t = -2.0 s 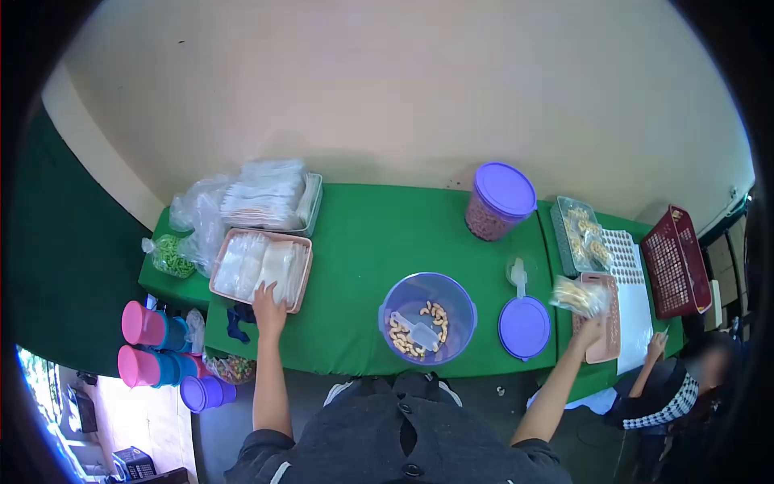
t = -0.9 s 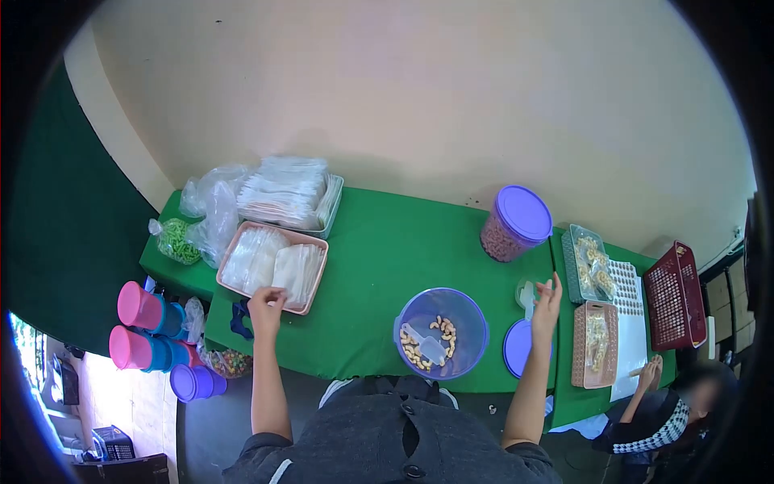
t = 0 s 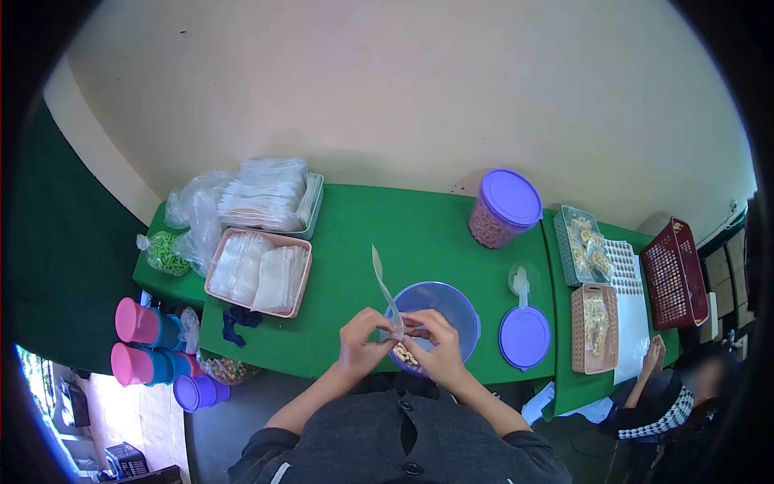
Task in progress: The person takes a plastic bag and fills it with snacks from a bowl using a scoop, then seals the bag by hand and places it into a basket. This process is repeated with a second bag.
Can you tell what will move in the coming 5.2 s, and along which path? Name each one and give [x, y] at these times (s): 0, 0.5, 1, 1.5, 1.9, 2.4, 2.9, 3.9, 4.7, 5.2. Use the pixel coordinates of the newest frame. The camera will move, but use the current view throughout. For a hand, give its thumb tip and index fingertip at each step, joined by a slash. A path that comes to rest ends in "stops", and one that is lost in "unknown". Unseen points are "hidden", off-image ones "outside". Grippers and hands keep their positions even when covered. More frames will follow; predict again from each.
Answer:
clear zip plastic bag: [386, 294] [381, 300] [380, 326] [384, 345] [388, 364] [356, 338] [379, 324] [384, 325] [371, 319] [359, 321]
translucent purple tub: [432, 325] [432, 325] [432, 325] [432, 325] [432, 325] [432, 325] [432, 325] [416, 331] [425, 328] [415, 328]
clear plastic scoop: [419, 340] [419, 340] [419, 340] [419, 340] [419, 340] [419, 340] [416, 335] [414, 324] [400, 306] [410, 312]
left hand: [398, 335]/[390, 329] [411, 345]/[423, 318] [401, 338]/[396, 326] [418, 370]/[391, 333] [414, 388]/[397, 356] [384, 347]/[354, 313] [397, 332]/[384, 304] [396, 338]/[393, 309] [389, 328]/[377, 301] [373, 322]/[364, 300]
right hand: [400, 340]/[404, 316] [416, 332]/[415, 324] [408, 334]/[408, 325] [403, 303]/[391, 315] [397, 306]/[386, 320] [417, 292]/[408, 306] [418, 327]/[414, 321] [430, 326]/[428, 319] [403, 323]/[394, 323] [436, 323]/[431, 329]

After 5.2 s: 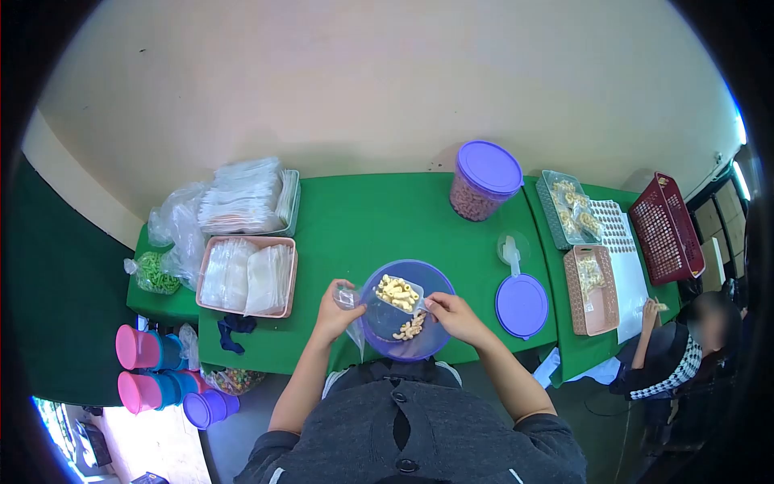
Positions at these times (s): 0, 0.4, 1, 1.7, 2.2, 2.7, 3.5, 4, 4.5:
clear zip plastic bag: [351, 310] [332, 295] [404, 298] [403, 300] [297, 283] [357, 305] [371, 299] [363, 300] [352, 302]
clear plastic scoop: [400, 294] [418, 294] [437, 296] [414, 284] [429, 281] [408, 292] [409, 289] [384, 286] [403, 278]
left hand: [365, 309]/[353, 288] [354, 296]/[330, 273] [415, 313]/[405, 269] [416, 311]/[401, 275] [322, 271]/[295, 256] [373, 311]/[361, 287] [385, 308]/[378, 280] [382, 309]/[371, 282] [368, 302]/[355, 280]
right hand: [428, 301]/[424, 309] [445, 292]/[446, 304] [465, 294]/[470, 294] [424, 282]/[422, 274] [443, 288]/[440, 277] [422, 300]/[422, 298] [429, 304]/[426, 295] [392, 301]/[383, 304] [423, 292]/[414, 301]

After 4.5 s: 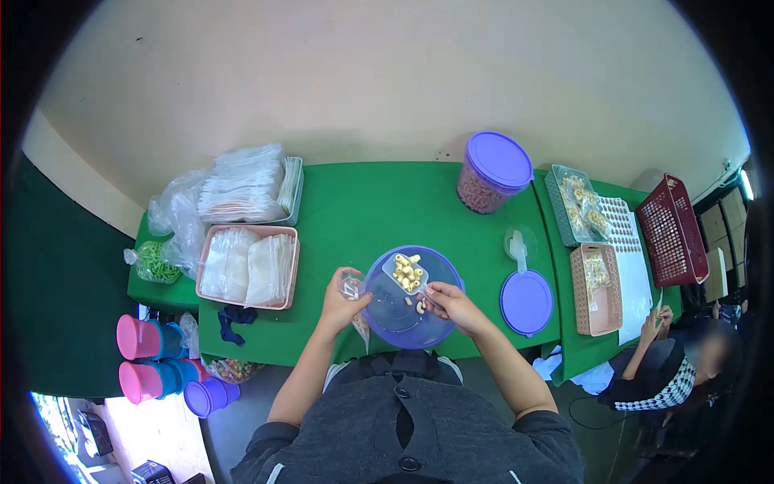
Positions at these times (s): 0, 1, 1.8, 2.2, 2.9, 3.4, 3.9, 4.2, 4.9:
clear zip plastic bag: [354, 296] [403, 285] [366, 257] [329, 261] [353, 290] [369, 292] [363, 292] [354, 293] [361, 291]
translucent purple tub: [411, 296] [391, 272] [391, 272] [391, 272] [407, 288] [418, 295] [415, 293] [409, 290] [417, 302]
clear plastic scoop: [409, 275] [421, 275] [429, 230] [429, 246] [421, 285] [417, 299] [417, 299] [417, 299] [406, 287]
single cashew: hidden hidden [452, 285] [452, 285] hidden hidden hidden [482, 256] hidden
left hand: [371, 297]/[358, 275] [413, 294]/[396, 247] [391, 252]/[376, 220] [348, 246]/[334, 222] [369, 294]/[358, 267] [384, 300]/[373, 271] [379, 298]/[366, 270] [371, 296]/[357, 269] [382, 302]/[374, 269]
right hand: [428, 289]/[418, 298] [448, 281]/[450, 263] [450, 234]/[445, 225] [442, 245]/[438, 239] [442, 287]/[439, 280] [463, 284]/[463, 275] [442, 291]/[439, 279] [474, 263]/[480, 255] [422, 296]/[420, 291]

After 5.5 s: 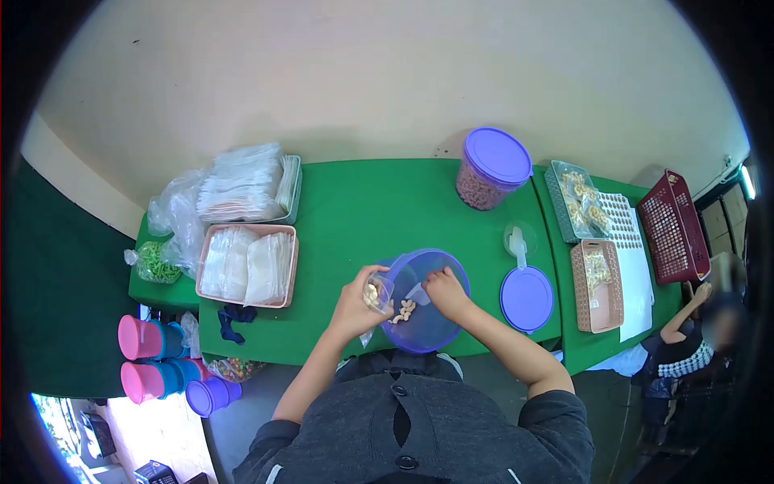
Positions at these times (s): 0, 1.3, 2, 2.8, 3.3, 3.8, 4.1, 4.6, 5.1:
clear zip plastic bag: [375, 296] [368, 301] [373, 303] [361, 297] [366, 296] [368, 301] [370, 303] [349, 300] [337, 301]
translucent purple tub: [422, 300] [420, 307] [422, 309] [414, 300] [421, 305] [420, 307] [422, 310] [408, 303] [391, 291]
clear plastic scoop: [418, 294] [408, 293] [403, 314] [406, 270] [407, 299] [406, 310] [394, 312] [385, 292] [396, 278]
left hand: [392, 307]/[387, 272] [386, 311]/[379, 280] [390, 315]/[385, 283] [377, 305]/[371, 275] [381, 304]/[377, 275] [385, 309]/[379, 279] [386, 313]/[382, 283] [368, 305]/[359, 277] [353, 296]/[340, 272]
right hand: [432, 292]/[429, 288] [421, 296]/[414, 285] [416, 312]/[408, 302] [412, 278]/[414, 266] [420, 295]/[411, 288] [418, 297]/[407, 296] [405, 308]/[391, 302] [398, 292]/[390, 278] [418, 280]/[408, 264]

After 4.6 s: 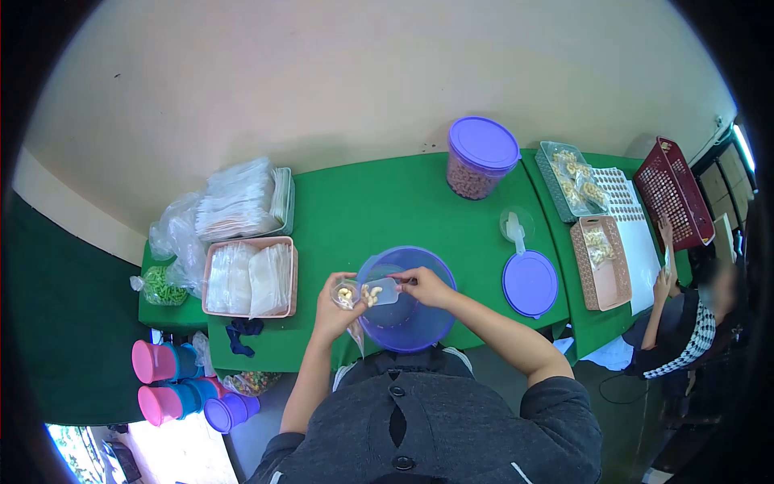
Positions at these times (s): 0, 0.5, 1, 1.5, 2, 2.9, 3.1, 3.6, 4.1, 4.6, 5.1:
clear zip plastic bag: [347, 301] [337, 304] [296, 294] [367, 279] [388, 276] [356, 286] [374, 301] [383, 302] [396, 304] [385, 317] [502, 254]
translucent purple tub: [406, 299] [389, 289] stops
clear plastic scoop: [383, 290] [391, 275] [417, 255] [414, 268] [406, 262] [394, 303] stops
left hand: [366, 304]/[355, 278] [352, 297]/[337, 276] [303, 297]/[251, 256] [386, 295]/[372, 247] [408, 291]/[372, 241] [342, 277]/[353, 246] [352, 282]/[378, 240] [347, 277]/[376, 250] [379, 281]/[381, 280] [372, 286]/[374, 275] [342, 278]/[325, 251]
right hand: [397, 289]/[387, 276] [413, 275]/[402, 260] [443, 254]/[436, 239] [449, 268]/[440, 246] [419, 267]/[412, 238] [392, 261]/[386, 257] [384, 276]/[376, 268] [393, 274]/[388, 269] [406, 270]/[402, 267] [401, 291]/[398, 287] [540, 249]/[533, 253]

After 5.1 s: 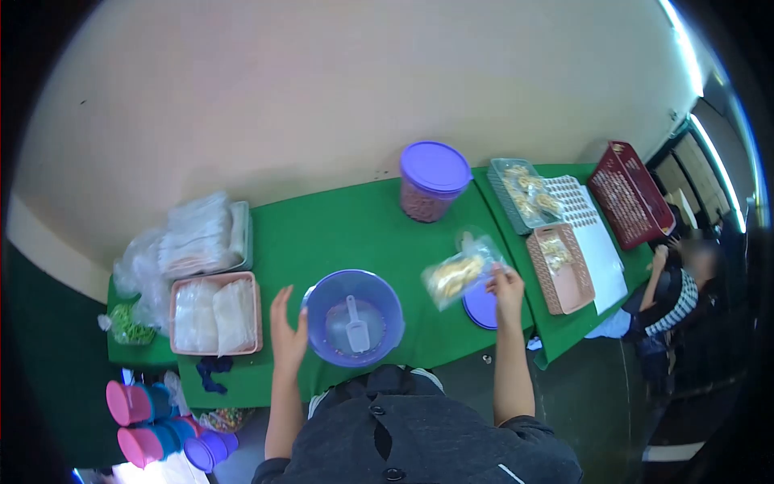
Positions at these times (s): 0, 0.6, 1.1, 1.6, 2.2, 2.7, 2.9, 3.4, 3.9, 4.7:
clear zip plastic bag: [460, 273] [569, 278] stops
translucent purple tub: [353, 318] [362, 317] [389, 326] [369, 318] [367, 319] [367, 319] [368, 319] [368, 320] [369, 325] [364, 327]
clear plastic scoop: [357, 330] [357, 330] [376, 333] [466, 237] [479, 247] stops
round purple lid: [486, 302] [486, 302] [486, 302] [486, 302] [489, 296] [486, 297] [483, 299] [529, 306] [375, 321] [372, 320]
left hand: [305, 311]/[286, 286] [319, 323]/[313, 307] [352, 325]/[348, 303] [326, 323]/[319, 305] [321, 328]/[318, 309] [319, 327]/[317, 307] [320, 327]/[318, 307] [322, 326]/[319, 307] [310, 307]/[312, 298] [328, 311]/[317, 303]
right hand: [496, 265]/[490, 269] [520, 249]/[524, 242] [389, 325]/[381, 318] [480, 241]/[474, 253] [515, 295]/[518, 292] [510, 315]/[514, 312] [504, 318]/[512, 316] [531, 301]/[533, 299] [369, 369]/[361, 362] [359, 344]/[352, 312]

